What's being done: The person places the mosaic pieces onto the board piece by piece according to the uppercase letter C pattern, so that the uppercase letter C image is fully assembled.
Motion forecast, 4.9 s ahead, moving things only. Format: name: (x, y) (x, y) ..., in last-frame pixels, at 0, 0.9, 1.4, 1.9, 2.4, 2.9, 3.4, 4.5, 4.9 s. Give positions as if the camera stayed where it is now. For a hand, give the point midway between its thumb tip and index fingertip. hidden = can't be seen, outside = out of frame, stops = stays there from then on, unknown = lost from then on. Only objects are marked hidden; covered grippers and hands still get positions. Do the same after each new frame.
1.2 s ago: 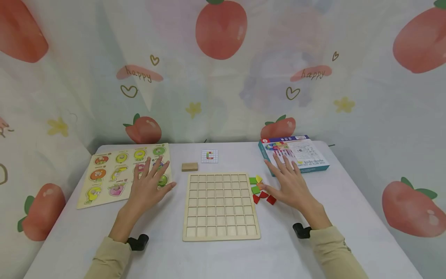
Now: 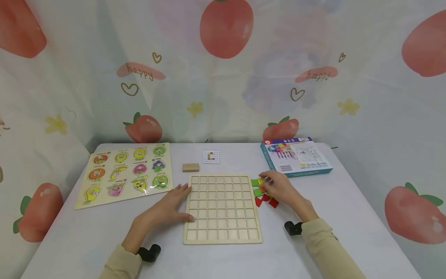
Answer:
yellow quarter-circle tile: (261, 181) (261, 181) (257, 181) (249, 181) (238, 185) (228, 186) stops
right hand: (269, 180) (267, 181) (263, 180) (254, 181) (244, 184) (235, 184) (235, 184) (253, 187) (263, 190)

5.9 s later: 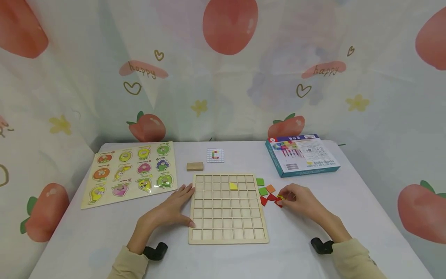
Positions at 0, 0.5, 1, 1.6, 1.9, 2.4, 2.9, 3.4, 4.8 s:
red square tile: (279, 203) (279, 203) (277, 200) (252, 187) (242, 185) (229, 184) (225, 185) stops
right hand: (285, 198) (285, 201) (283, 196) (261, 185) (250, 183) (238, 183) (235, 186) (244, 185) (287, 192)

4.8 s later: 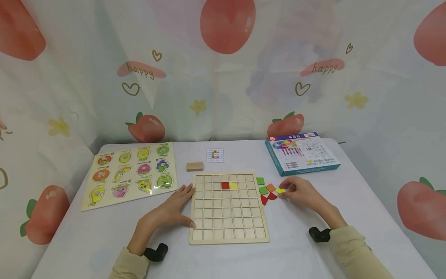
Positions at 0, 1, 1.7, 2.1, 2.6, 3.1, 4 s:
yellow quarter-circle tile: (281, 191) (266, 187) (237, 187) (224, 185) (216, 186) stops
right hand: (287, 191) (271, 187) (246, 184) (232, 182) (224, 184) (225, 183) (255, 178)

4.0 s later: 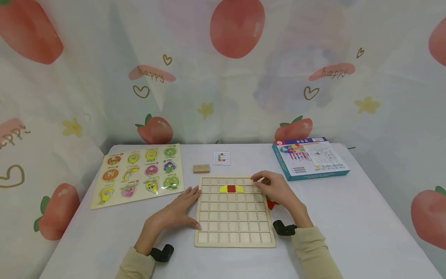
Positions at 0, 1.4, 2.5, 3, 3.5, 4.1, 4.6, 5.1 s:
green square tile: hidden (269, 186) (247, 183) (239, 189) (228, 194) (223, 196) stops
right hand: (261, 182) (275, 185) (256, 182) (248, 189) (238, 192) (232, 196) (235, 195) (237, 195)

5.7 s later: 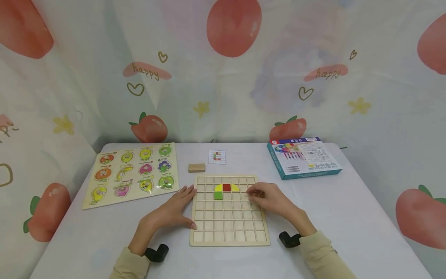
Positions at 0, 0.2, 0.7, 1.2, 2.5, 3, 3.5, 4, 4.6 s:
green square tile: (265, 195) (265, 196) (265, 196) (265, 197) (246, 197) (237, 197) (227, 199) (220, 202) (218, 204)
right hand: (256, 196) (263, 195) (273, 195) (271, 196) (254, 195) (246, 196) (236, 199) (228, 201) (226, 204)

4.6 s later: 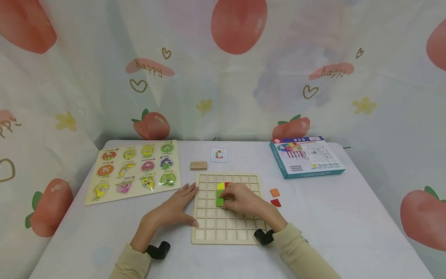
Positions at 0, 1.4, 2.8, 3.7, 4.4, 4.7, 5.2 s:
red quarter-circle tile: (268, 206) (268, 206) (269, 208) (255, 204) (231, 206) (224, 209) (221, 211)
right hand: (228, 202) (264, 203) (275, 207) (261, 203) (238, 205) (231, 207) (229, 210)

